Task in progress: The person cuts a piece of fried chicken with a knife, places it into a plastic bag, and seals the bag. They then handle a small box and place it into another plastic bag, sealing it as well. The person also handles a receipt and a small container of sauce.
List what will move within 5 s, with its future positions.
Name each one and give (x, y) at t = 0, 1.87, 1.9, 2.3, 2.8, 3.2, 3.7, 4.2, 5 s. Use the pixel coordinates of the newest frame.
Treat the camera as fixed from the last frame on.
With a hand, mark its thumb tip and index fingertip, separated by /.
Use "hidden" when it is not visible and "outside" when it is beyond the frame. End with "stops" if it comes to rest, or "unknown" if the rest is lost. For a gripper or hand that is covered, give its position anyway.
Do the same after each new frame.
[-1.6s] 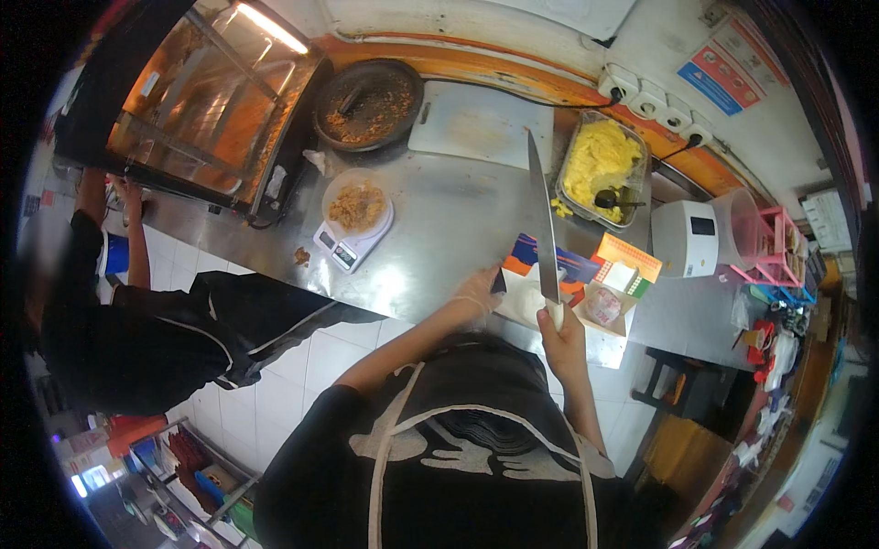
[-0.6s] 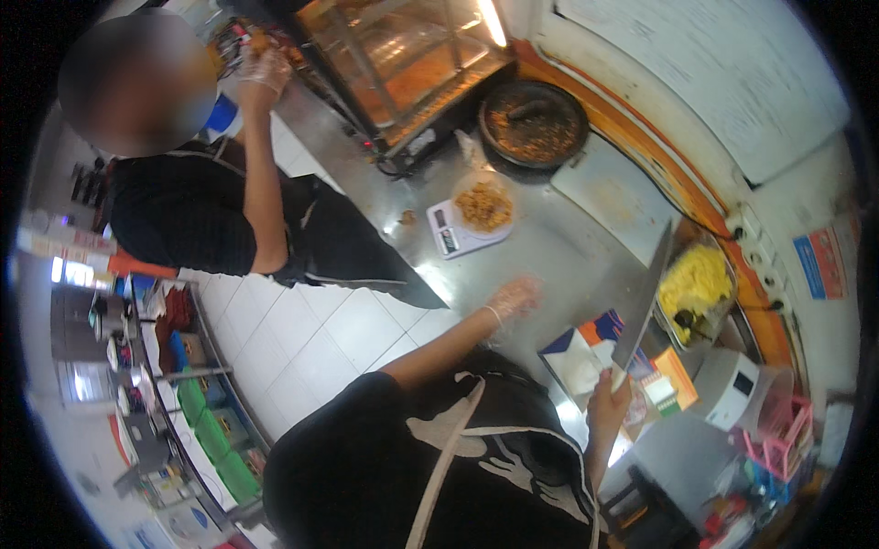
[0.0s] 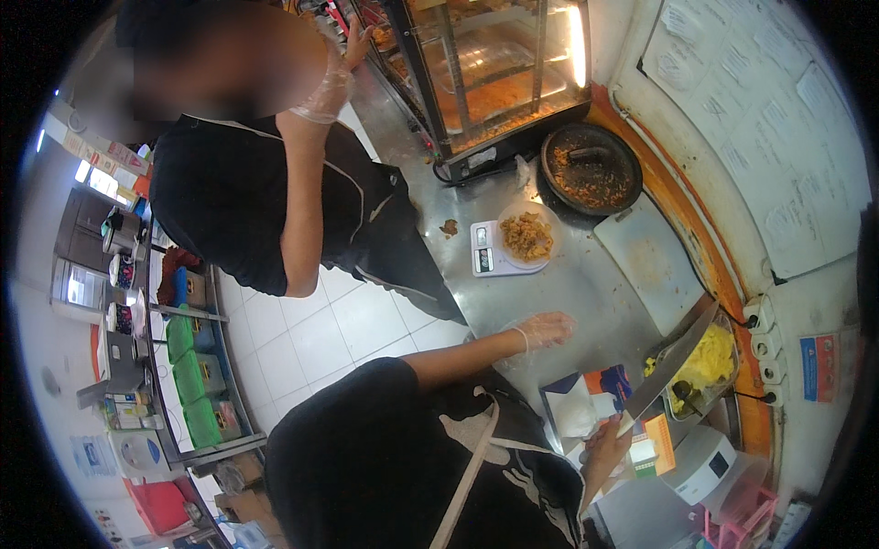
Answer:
kitchen knife with white handle: (662, 373) (659, 302) (661, 302) (657, 295) (660, 297) (642, 304) (652, 310) (650, 297) (634, 292)
left hand: (567, 334)/(575, 325) (671, 268)/(684, 255) (672, 270)/(685, 258) (666, 266)/(684, 257) (670, 272)/(685, 263) (657, 276)/(672, 267) (667, 282)/(685, 275) (664, 266)/(682, 257) (649, 259)/(665, 247)
right hand: (616, 415)/(613, 418) (653, 323)/(658, 328) (654, 323)/(659, 329) (651, 318)/(653, 323) (651, 323)/(653, 327) (635, 332)/(637, 338) (642, 332)/(644, 337) (642, 320)/(640, 327) (626, 312)/(625, 320)

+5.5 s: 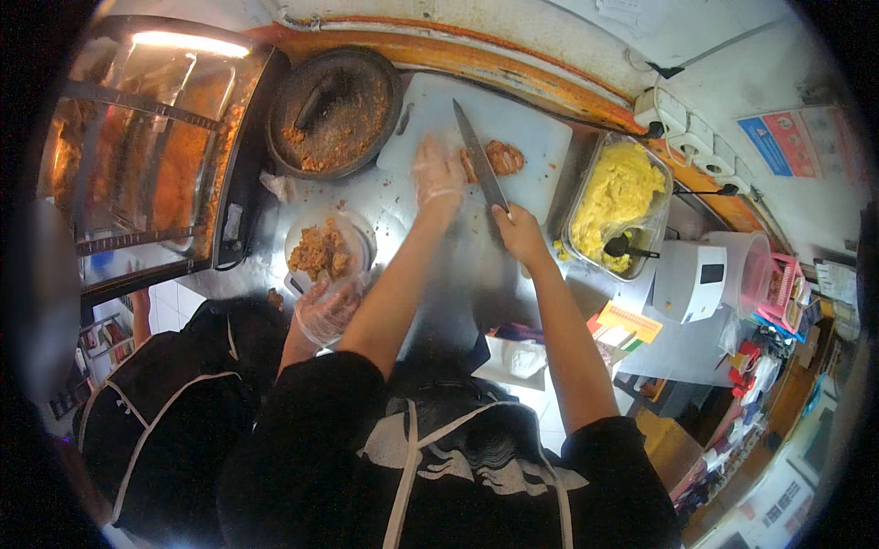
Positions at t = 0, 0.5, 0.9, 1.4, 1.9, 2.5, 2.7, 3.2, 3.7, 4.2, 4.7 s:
kitchen knife with white handle: (482, 167) (559, 169) (515, 156) (520, 166) stops
fried chicken cutlet: (493, 161) (492, 151) (471, 215) (527, 399) (526, 380) (525, 363) (527, 359) (517, 354) stops
blue and orange takeaway box: (521, 351) (521, 351) (521, 351) (522, 332) (533, 348) (495, 354) (509, 353) (506, 344) stops
left hand: (460, 149)/(432, 130) (520, 157)/(493, 138) (484, 201)/(472, 191) (529, 385)/(529, 370) (535, 359)/(532, 350) (588, 401)/(579, 391) (596, 403)/(585, 395) (606, 406)/(602, 385) (553, 363)/(553, 340) (562, 360)/(569, 337) (577, 371)/(593, 351)
right hand: (498, 205)/(500, 213) (558, 208)/(561, 224) (527, 194)/(545, 185) (533, 364)/(545, 358) (528, 365)/(529, 359) (513, 361)/(520, 354) (518, 361)/(523, 354) (593, 368)/(597, 363) (598, 345)/(604, 331) (596, 345)/(597, 332) (601, 352)/(600, 340)

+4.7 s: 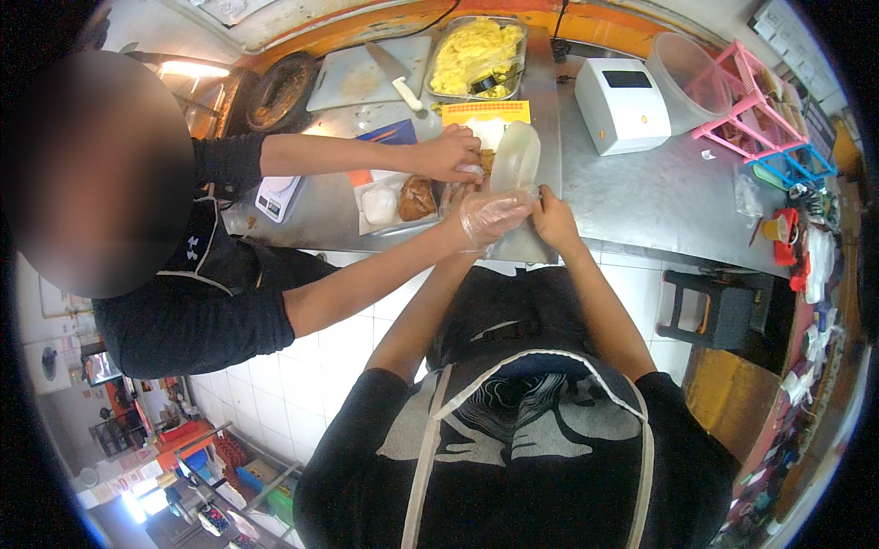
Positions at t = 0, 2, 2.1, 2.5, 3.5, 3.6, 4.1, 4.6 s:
white paper receipt: hidden hidden hidden hidden (291, 221) (312, 214) (426, 252) (477, 166)
left hand: (509, 223)/(514, 191) (430, 218)/(439, 185) (444, 228)/(425, 203) (322, 322)/(333, 293) (316, 373)/(329, 362) (327, 357)/(337, 350) (382, 240)/(373, 211) (445, 195)/(445, 179)
right hand: (534, 199)/(537, 194) (452, 287)/(458, 282) (445, 300)/(452, 295) (368, 316)/(371, 310) (274, 217)/(287, 197) (302, 221)/(312, 201) (437, 253)/(432, 234) (496, 129)/(491, 110)

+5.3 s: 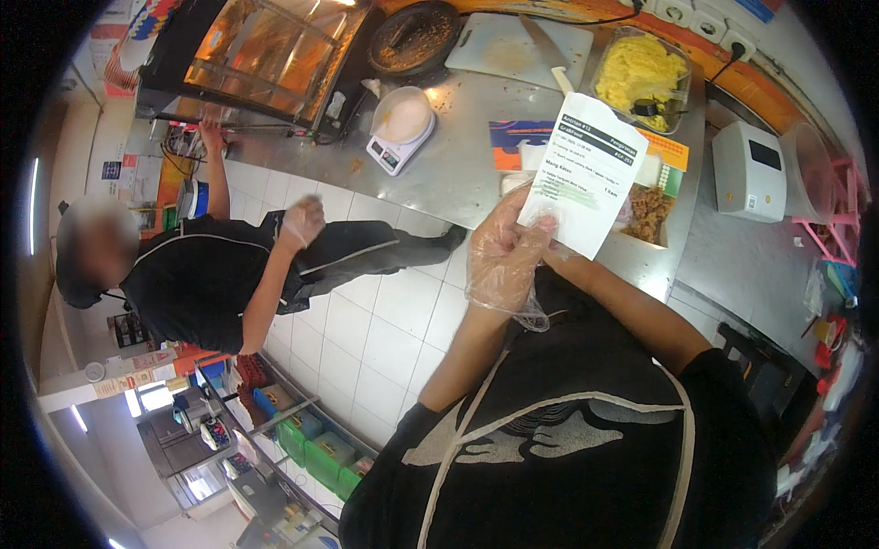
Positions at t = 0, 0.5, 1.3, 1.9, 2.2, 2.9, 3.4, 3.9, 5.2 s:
fried chicken cutlet: hidden hidden (707, 273) (775, 293) (782, 296) (777, 293) (775, 297) (798, 309) (798, 309)
blue and orange takeaway box: (516, 154) (512, 186) (705, 295) (788, 285) (800, 294) (823, 305) (795, 292) (802, 287) (802, 287)
white paper receipt: (584, 176) (569, 175) (712, 268) (795, 281) (816, 268) (822, 253) (833, 266) (791, 251) (749, 263)
left hand: (556, 221)/(546, 185) (524, 211)/(523, 177) (698, 315)/(694, 276) (793, 310)/(791, 281) (814, 293)/(813, 266) (824, 283)/(820, 260) (835, 298)/(833, 272) (800, 281)/(790, 259) (747, 287)/(735, 270)
right hand: (517, 230)/(516, 209) (561, 270)/(565, 256) (709, 318)/(714, 310) (756, 309)/(765, 297) (769, 301)/(773, 295) (796, 296)/(799, 292) (780, 304)/(781, 297) (827, 264)/(830, 255) (806, 308)/(810, 300)

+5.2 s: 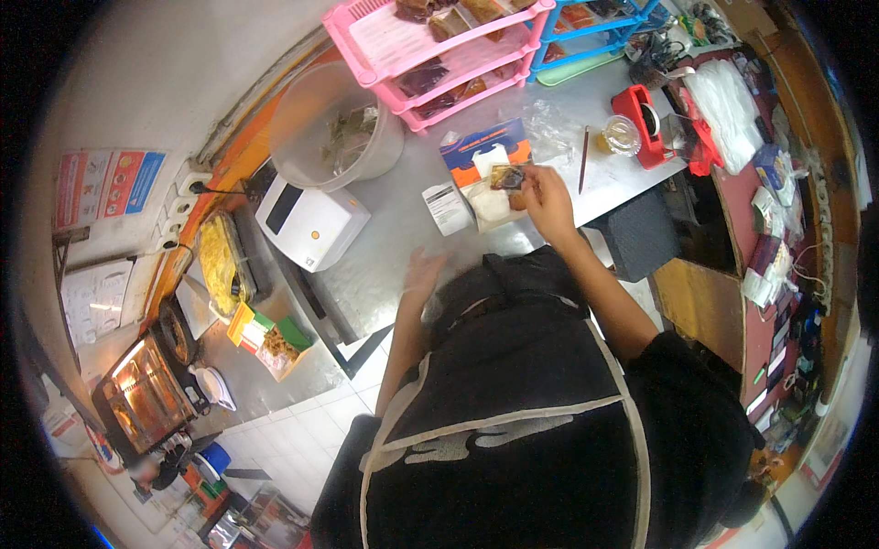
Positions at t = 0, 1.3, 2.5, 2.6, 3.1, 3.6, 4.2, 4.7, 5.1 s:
fried chicken cutlet: (519, 198) (519, 198) (519, 198) (519, 198) (519, 198) (511, 199) (513, 181) stops
white paper receipt: (446, 209) (446, 209) (433, 214) (434, 216) (430, 209) (391, 215) (565, 202) (567, 192) (568, 192)
red pencil: (582, 161) (582, 161) (582, 161) (582, 161) (591, 179) (528, 218) (617, 202) (592, 216) (610, 193)
left hand: (441, 254)/(429, 245) (370, 251)/(350, 228) (431, 220)/(416, 208) (457, 231)/(442, 225) (433, 229)/(415, 226) (411, 239)/(405, 238) (562, 215)/(555, 204) (562, 209)/(554, 192) (565, 213)/(558, 194)
right hand: (517, 191)/(518, 172) (414, 190)/(419, 177) (604, 228)/(611, 222) (578, 187)/(591, 184) (571, 186)/(567, 181) (522, 221)/(514, 205) (605, 188)/(600, 179) (580, 208)/(581, 206) (588, 185)/(591, 185)

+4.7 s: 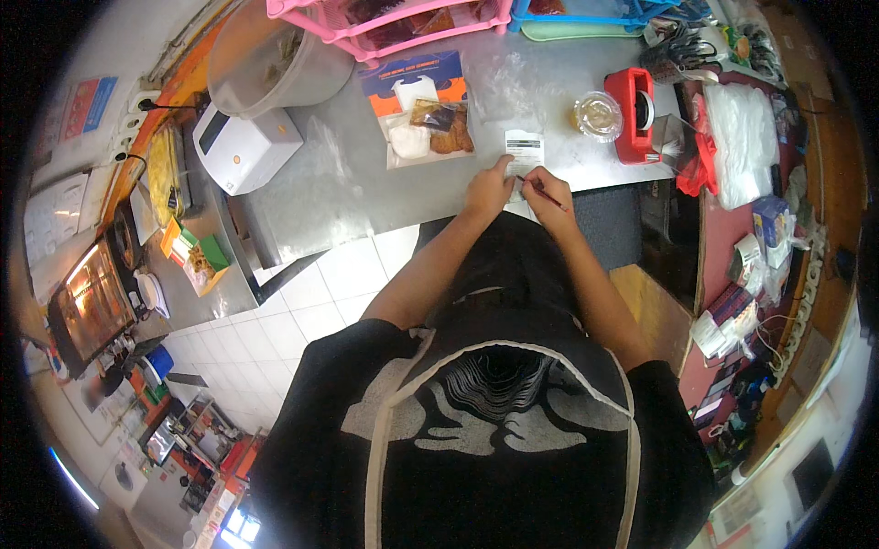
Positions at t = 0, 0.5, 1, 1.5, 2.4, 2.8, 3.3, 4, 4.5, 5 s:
blue and orange takeaway box: (420, 110) (420, 110) (420, 110) (422, 103) (427, 146) (420, 170) (424, 155) (456, 123) (536, 101) (541, 118)
red pencil: (543, 194) (572, 175) (540, 77) (560, 95) (560, 95) (560, 95) (560, 95) (560, 95) hidden hidden
left hand: (512, 177)/(509, 155) (513, 182)/(512, 159) (395, 105)/(343, 93) (379, 110)/(356, 86) (413, 179)/(391, 157) (391, 192)/(390, 174) (382, 183)/(395, 170) (413, 153)/(425, 142) (487, 112)/(501, 112) (494, 126)/(508, 127)
right hand: (529, 181)/(532, 179) (546, 159)/(550, 160) (502, 90)/(545, 69) (451, 78)/(467, 39) (441, 145)/(468, 124) (447, 173)/(474, 142) (642, 150)/(648, 146) (639, 178)/(641, 184) (580, 177)/(578, 181) (544, 146)/(557, 172)

